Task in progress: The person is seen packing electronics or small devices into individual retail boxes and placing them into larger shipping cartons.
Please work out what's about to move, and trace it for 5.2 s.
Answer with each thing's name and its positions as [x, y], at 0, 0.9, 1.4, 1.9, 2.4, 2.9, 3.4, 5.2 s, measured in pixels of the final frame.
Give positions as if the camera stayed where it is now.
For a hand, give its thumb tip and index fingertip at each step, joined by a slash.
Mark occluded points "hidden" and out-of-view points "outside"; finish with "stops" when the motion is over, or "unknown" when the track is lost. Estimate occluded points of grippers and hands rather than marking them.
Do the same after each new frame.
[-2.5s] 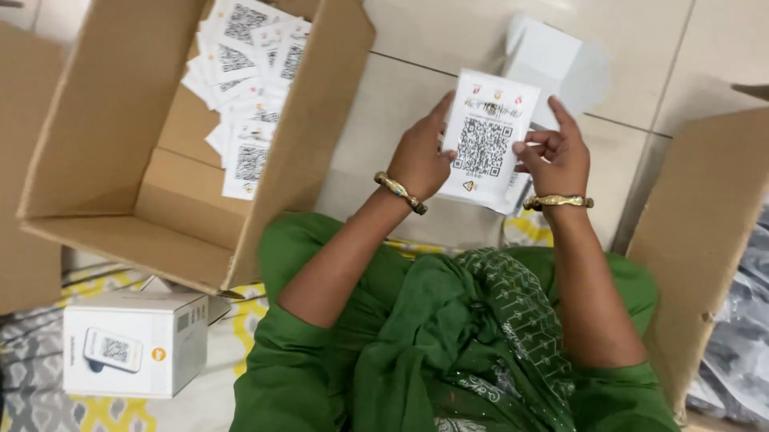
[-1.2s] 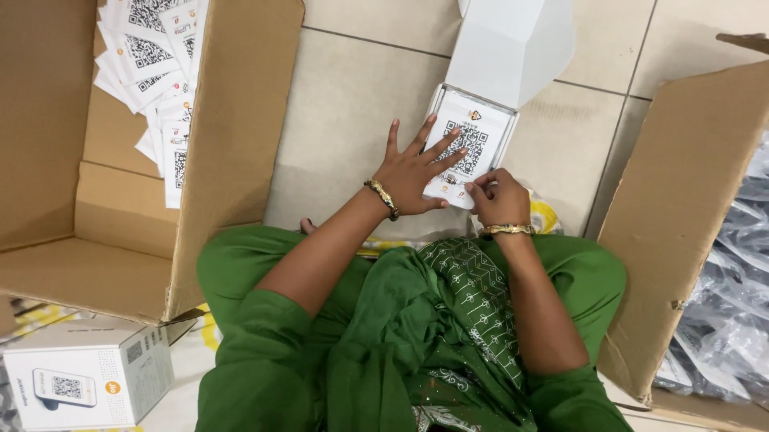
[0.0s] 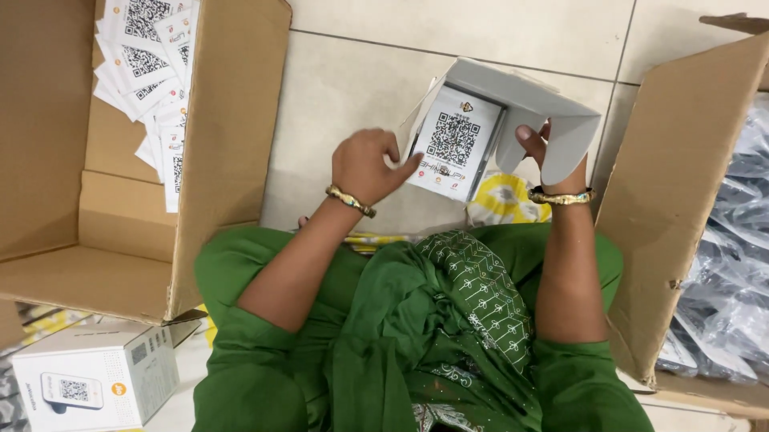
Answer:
white QR code card: [454, 140] [434, 189] hidden hidden hidden hidden hidden hidden
white Jio retail box: [475, 132] [453, 145] [455, 165] [457, 165] [443, 170] [444, 171] [443, 169] outside
left hand: [417, 160]/[391, 160] [417, 164]/[436, 116] [417, 191]/[420, 133] [419, 186]/[412, 136] [414, 198]/[406, 174] [412, 200]/[405, 175] [411, 215]/[396, 127] outside
right hand: [519, 130]/[536, 136] [503, 185]/[496, 132] [497, 173]/[476, 146] [452, 211]/[472, 167] [453, 221]/[463, 191] [455, 226]/[457, 205] [450, 221]/[491, 141] outside

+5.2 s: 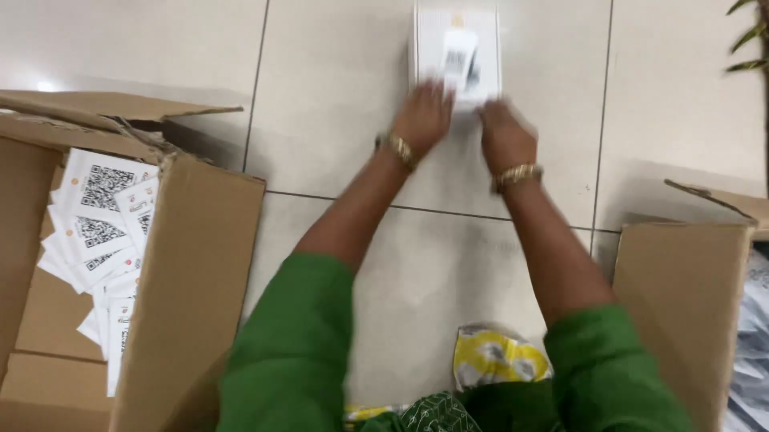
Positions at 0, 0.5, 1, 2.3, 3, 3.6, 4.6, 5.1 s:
white Jio retail box: outside outside outside outside [458, 365] [454, 357] [461, 405] [462, 365]
left hand: [438, 123]/[446, 101] [365, 227]/[373, 199] outside outside [425, 391]/[372, 348] [420, 380]/[402, 343] [417, 384]/[411, 350] [421, 386]/[412, 352]
right hand: [492, 134]/[485, 121] [416, 222]/[413, 221] outside outside [502, 420]/[502, 386] [481, 415]/[475, 399] outside/[534, 404] [463, 419]/[464, 386]

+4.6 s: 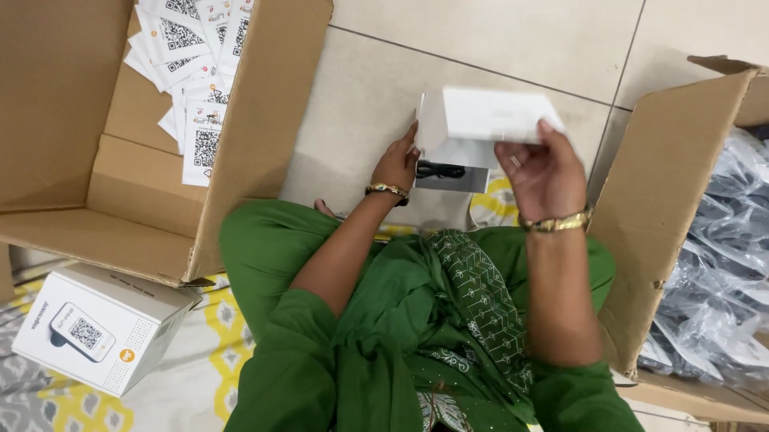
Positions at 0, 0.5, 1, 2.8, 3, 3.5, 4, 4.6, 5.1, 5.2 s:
white cardboard insert: [457, 152] [456, 142] [452, 142] [490, 114] [494, 111] [490, 120] [493, 120] [488, 118] [474, 126] [469, 122]
left hand: [416, 149]/[415, 121] [419, 152]/[416, 121] [419, 154]/[417, 120] [473, 107]/[462, 97] [471, 112]/[463, 96] [467, 125]/[460, 83] [470, 125]/[462, 85] [466, 134]/[457, 87] [445, 150]/[460, 108] [444, 150]/[459, 110]
right hand: [543, 123]/[529, 114] [456, 163]/[461, 138] [454, 173]/[438, 128] [472, 149]/[486, 145] [442, 159]/[468, 140] [453, 147]/[478, 142] [457, 185]/[462, 174] [471, 141]/[470, 135] [488, 152]/[492, 129] [483, 142]/[488, 108]

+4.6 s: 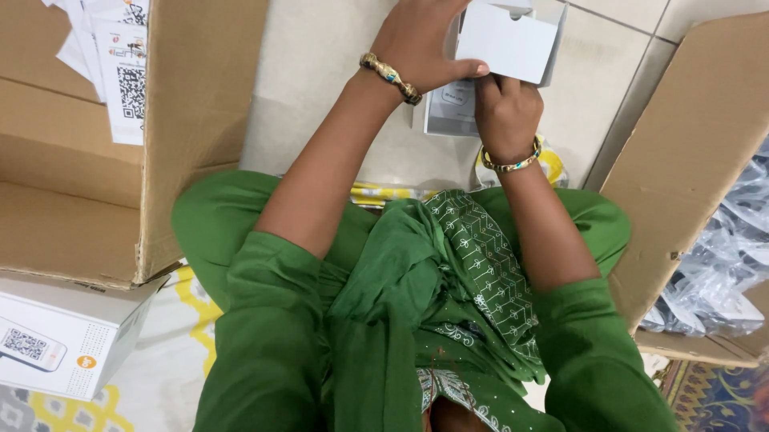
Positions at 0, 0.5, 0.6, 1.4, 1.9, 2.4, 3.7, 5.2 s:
white Jio retail box: [466, 84] [466, 84] [466, 84] [495, 46] [504, 45] [497, 53] [467, 70] [500, 34]
white cardboard insert: [508, 44] [491, 53] [485, 47] [480, 61] [485, 50] [483, 62] [468, 58] [498, 39]
left hand: [481, 70]/outside [450, 89]/[474, 30] [448, 88]/[472, 32] [429, 84]/[451, 42] [449, 69]/outside [456, 60]/outside [453, 54]/outside [688, 193]/[739, 152]
right hand: [484, 77]/[485, 69] [508, 97]/[518, 65] [501, 81]/[514, 32] [479, 108]/[519, 26] [476, 92]/[517, 2] [478, 106]/[501, 34] [466, 93]/[501, 12] [713, 146]/[690, 162]

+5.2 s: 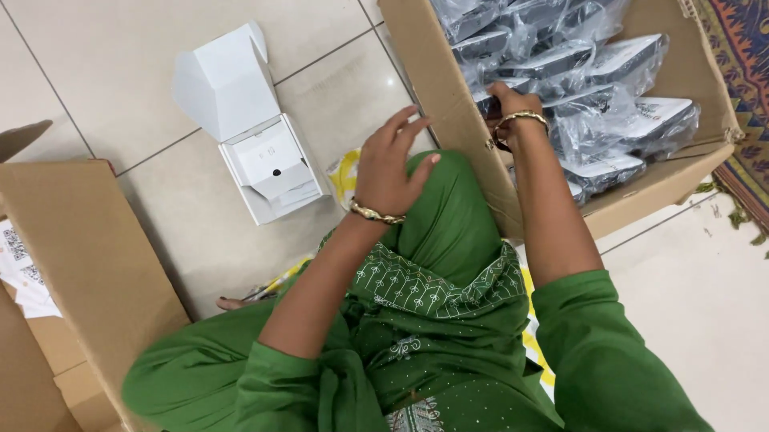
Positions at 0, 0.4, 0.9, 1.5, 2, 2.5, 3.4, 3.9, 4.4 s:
plastic-wrapped QR soundbox device: [505, 98] [544, 105] [352, 223] [272, 166] [263, 157] [261, 163] [222, 211] stops
white QR code card: hidden hidden hidden hidden hidden hidden [38, 335] [28, 343] [31, 247]
left hand: [430, 157]/[421, 116] [525, 138]/[538, 66] [344, 166]/[359, 160] [284, 178]/[262, 155] [303, 198]/[265, 162] [299, 204]/[260, 154] [110, 313]/[59, 322] [81, 326]/[76, 324] [7, 222]/outside
right hand: [493, 89]/[497, 107] [578, 134]/[577, 134] [396, 157]/[384, 125] [292, 134]/[299, 106] [294, 148]/[285, 103] [329, 195]/[292, 123] [11, 319]/outside [31, 320]/[16, 317] [80, 196]/[82, 188]

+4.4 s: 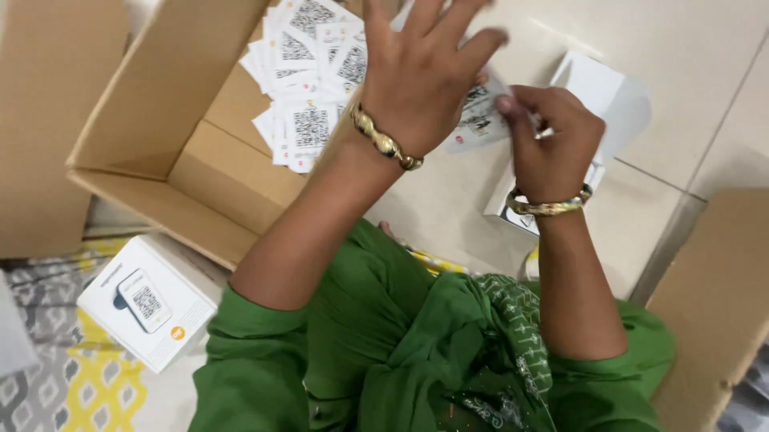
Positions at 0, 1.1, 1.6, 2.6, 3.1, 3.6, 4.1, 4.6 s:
white Jio retail box: [555, 162] [555, 162] [588, 186] [611, 198] [611, 198] [583, 215] [562, 222] [553, 217]
white QR code card: [473, 110] [573, 193] [579, 195] [635, 205] [635, 205] hidden hidden hidden
left hand: [469, 74]/[476, 49] [528, 232]/[538, 188] [533, 236]/[540, 191] [541, 195]/[570, 141] [536, 200]/[572, 157] [488, 189]/[538, 184] [481, 192]/[497, 174] [493, 247]/[490, 206]
right hand: [506, 103]/[513, 100] [608, 191]/[599, 193] [691, 142]/[658, 129] [613, 230]/[632, 185] [611, 231]/[625, 190] [618, 253]/[599, 211] [563, 252]/[586, 240] [536, 273]/[535, 258]

